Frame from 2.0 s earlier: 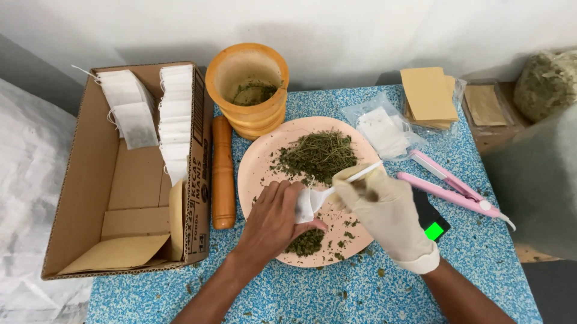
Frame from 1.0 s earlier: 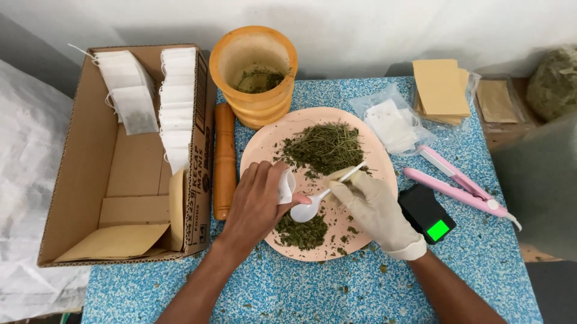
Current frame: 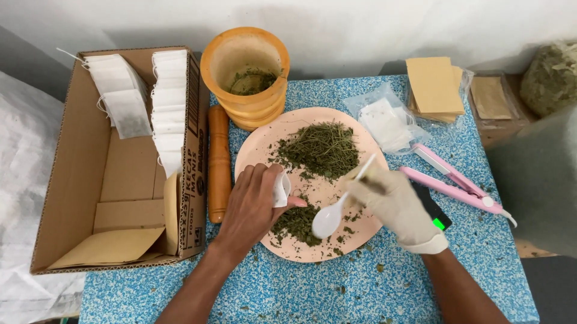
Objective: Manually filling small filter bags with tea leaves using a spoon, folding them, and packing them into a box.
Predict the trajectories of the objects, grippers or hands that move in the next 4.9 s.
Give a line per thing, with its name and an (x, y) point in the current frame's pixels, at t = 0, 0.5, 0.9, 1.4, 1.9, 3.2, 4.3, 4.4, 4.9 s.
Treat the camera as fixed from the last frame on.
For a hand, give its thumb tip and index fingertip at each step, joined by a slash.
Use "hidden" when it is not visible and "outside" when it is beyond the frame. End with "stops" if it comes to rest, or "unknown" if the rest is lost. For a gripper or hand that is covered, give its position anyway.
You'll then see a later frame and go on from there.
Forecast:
white plastic spoon: (341, 202) (334, 196) (338, 193) (353, 180) (337, 183) (346, 170) (364, 167) (365, 165) (347, 199)
white drawstring filter bag: (281, 190) (284, 194) (286, 196) (288, 201) (298, 203) (291, 188) (294, 190) (295, 190) (298, 194)
left hand: (306, 202)/(283, 172) (309, 207)/(285, 180) (312, 207)/(286, 179) (317, 214)/(292, 183) (310, 215)/(298, 185) (302, 201)/(289, 167) (311, 210)/(293, 168) (312, 210)/(294, 168) (317, 217)/(298, 175)
right hand: (349, 185)/(340, 183) (340, 179)/(336, 181) (348, 174)/(340, 178) (370, 159)/(358, 165) (352, 173)/(342, 173) (361, 162)/(352, 162) (386, 150)/(371, 157) (388, 151)/(375, 156) (357, 204)/(351, 193)

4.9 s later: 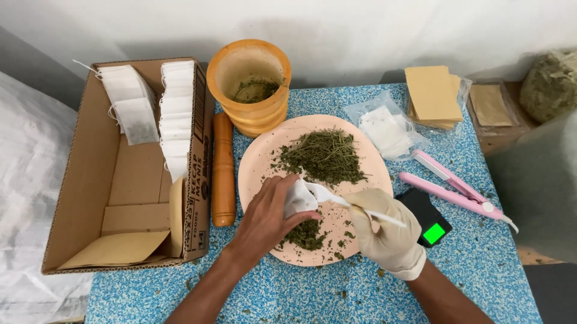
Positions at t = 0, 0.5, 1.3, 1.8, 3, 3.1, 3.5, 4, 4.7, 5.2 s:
white plastic spoon: (346, 203) (366, 184) (333, 180) (329, 197) (358, 176) (358, 177) (341, 190) (345, 193) (349, 180) (335, 198)
white drawstring filter bag: (298, 199) (298, 200) (282, 188) (287, 189) (299, 199) (300, 200) (299, 201) (300, 198) (285, 194) (285, 197)
left hand: (317, 221)/(299, 180) (316, 219)/(294, 179) (300, 200)/(277, 170) (305, 202)/(285, 172) (315, 220)/(304, 180) (316, 220)/(305, 181) (318, 220)/(304, 179) (319, 220)/(300, 164) (294, 202)/(287, 165) (292, 206)/(290, 169)
right hand: (355, 208)/(349, 198) (391, 182)/(381, 177) (345, 174)/(334, 175) (340, 179)/(332, 185) (380, 165)/(367, 168) (378, 167)/(364, 171) (353, 188)/(346, 190) (357, 196)/(349, 186) (363, 168)/(354, 172) (346, 176)/(338, 190)

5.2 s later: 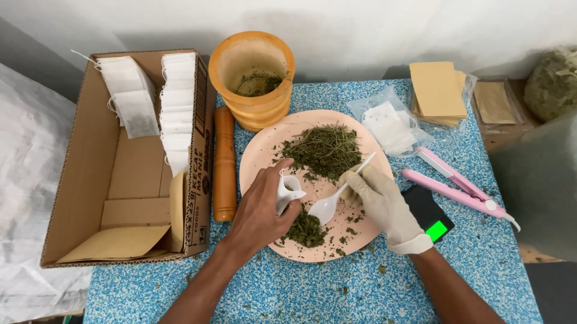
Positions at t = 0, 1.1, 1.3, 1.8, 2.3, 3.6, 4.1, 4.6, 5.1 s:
white plastic spoon: (338, 193) (363, 179) (349, 179) (330, 219) stops
white drawstring filter bag: (288, 192) (295, 195) (293, 193) (290, 189) (299, 194) (313, 185) (321, 186) (320, 186) (311, 181)
left hand: (295, 201)/(293, 163) (301, 208)/(298, 166) (304, 204)/(295, 165) (302, 196)/(289, 160) (320, 217)/(303, 165) (300, 188)/(296, 200) (309, 191)/(306, 198) (309, 194)/(306, 198) (311, 194)/(304, 202)
right hand: (350, 171)/(340, 185) (383, 178)/(370, 180) (359, 183)/(353, 177) (332, 244)/(325, 209) (312, 190)/(310, 185) (316, 199)/(317, 184) (326, 201)/(328, 190) (314, 194)/(315, 184) (318, 193)/(320, 182)

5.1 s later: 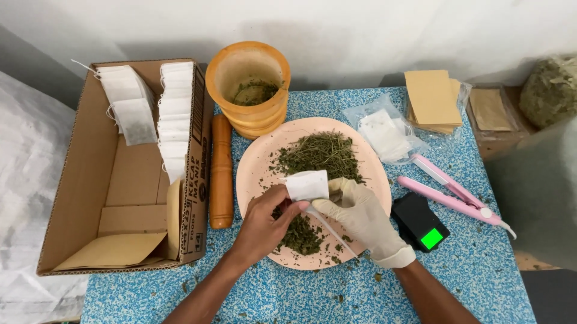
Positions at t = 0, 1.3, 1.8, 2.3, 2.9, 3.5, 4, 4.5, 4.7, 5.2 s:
white plastic spoon: (325, 224) (325, 224) (329, 203) (324, 196) (331, 206) (348, 193) (353, 180) (336, 202) (337, 203) (325, 214)
white drawstring filter bag: (307, 188) (269, 187) (274, 189) (261, 185) (280, 195) (288, 202) (291, 205) (293, 202) (292, 200) (287, 196)
left hand: (307, 202)/(300, 209) (289, 192)/(280, 164) (285, 190)/(279, 165) (271, 186)/(264, 164) (285, 198)/(284, 170) (296, 214)/(290, 179) (300, 218)/(296, 182) (303, 214)/(293, 181) (301, 214)/(291, 178) (301, 211)/(287, 178)
right hand: (315, 200)/(317, 189) (327, 219)/(333, 212) (334, 213)/(333, 207) (332, 250)/(314, 194) (340, 184)/(334, 206) (370, 166)/(351, 182) (384, 162)/(361, 173) (360, 203)/(344, 197) (358, 206)/(344, 197) (333, 239)/(328, 206)

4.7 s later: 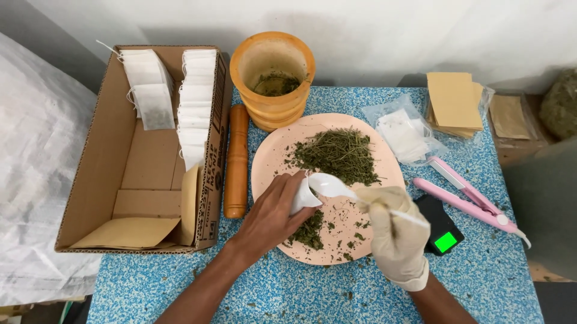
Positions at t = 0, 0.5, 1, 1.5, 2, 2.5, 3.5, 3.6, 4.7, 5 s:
white plastic spoon: (359, 199) (341, 210) (342, 213) (372, 192) (362, 202) (341, 209) (342, 205) (340, 207) hidden hidden
white drawstring filter bag: (305, 195) (301, 191) (301, 190) (302, 196) (304, 203) (307, 211) (298, 202) (297, 198) (322, 188) (331, 191)
left hand: (313, 210)/(305, 174) (315, 206)/(301, 173) (316, 203)/(300, 173) (316, 210)/(305, 185) (311, 222)/(308, 195) (314, 232)/(314, 201) (297, 190)/(305, 186) (291, 181)/(296, 190) (306, 192)/(304, 192) (317, 204)/(314, 190)
right hand: (376, 204)/(361, 194) (344, 237)/(341, 204) (349, 228)/(341, 208) (387, 202)/(378, 190) (381, 207)/(372, 199) (357, 215)/(345, 206) (364, 220)/(352, 203) (358, 229)/(347, 208) (330, 205)/(332, 197) (324, 207)/(330, 188)

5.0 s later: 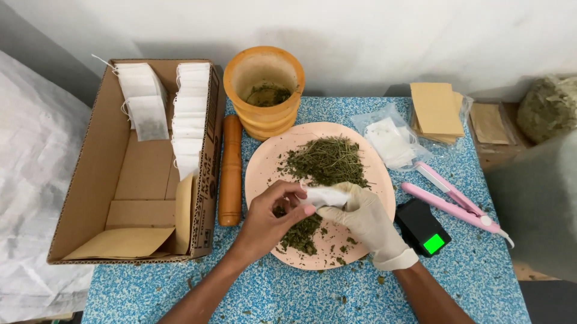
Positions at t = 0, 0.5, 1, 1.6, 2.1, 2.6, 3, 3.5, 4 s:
left hand: (310, 209)/(306, 196) (312, 212)/(311, 201) (309, 211)/(307, 211) (315, 218)/(317, 207) (313, 214)/(316, 199) (315, 214)/(317, 199) (313, 211)/(314, 211) stops
right hand: (317, 212)/(322, 193) (319, 211)/(314, 197) (321, 213)/(314, 197) (323, 211)/(319, 199) stops

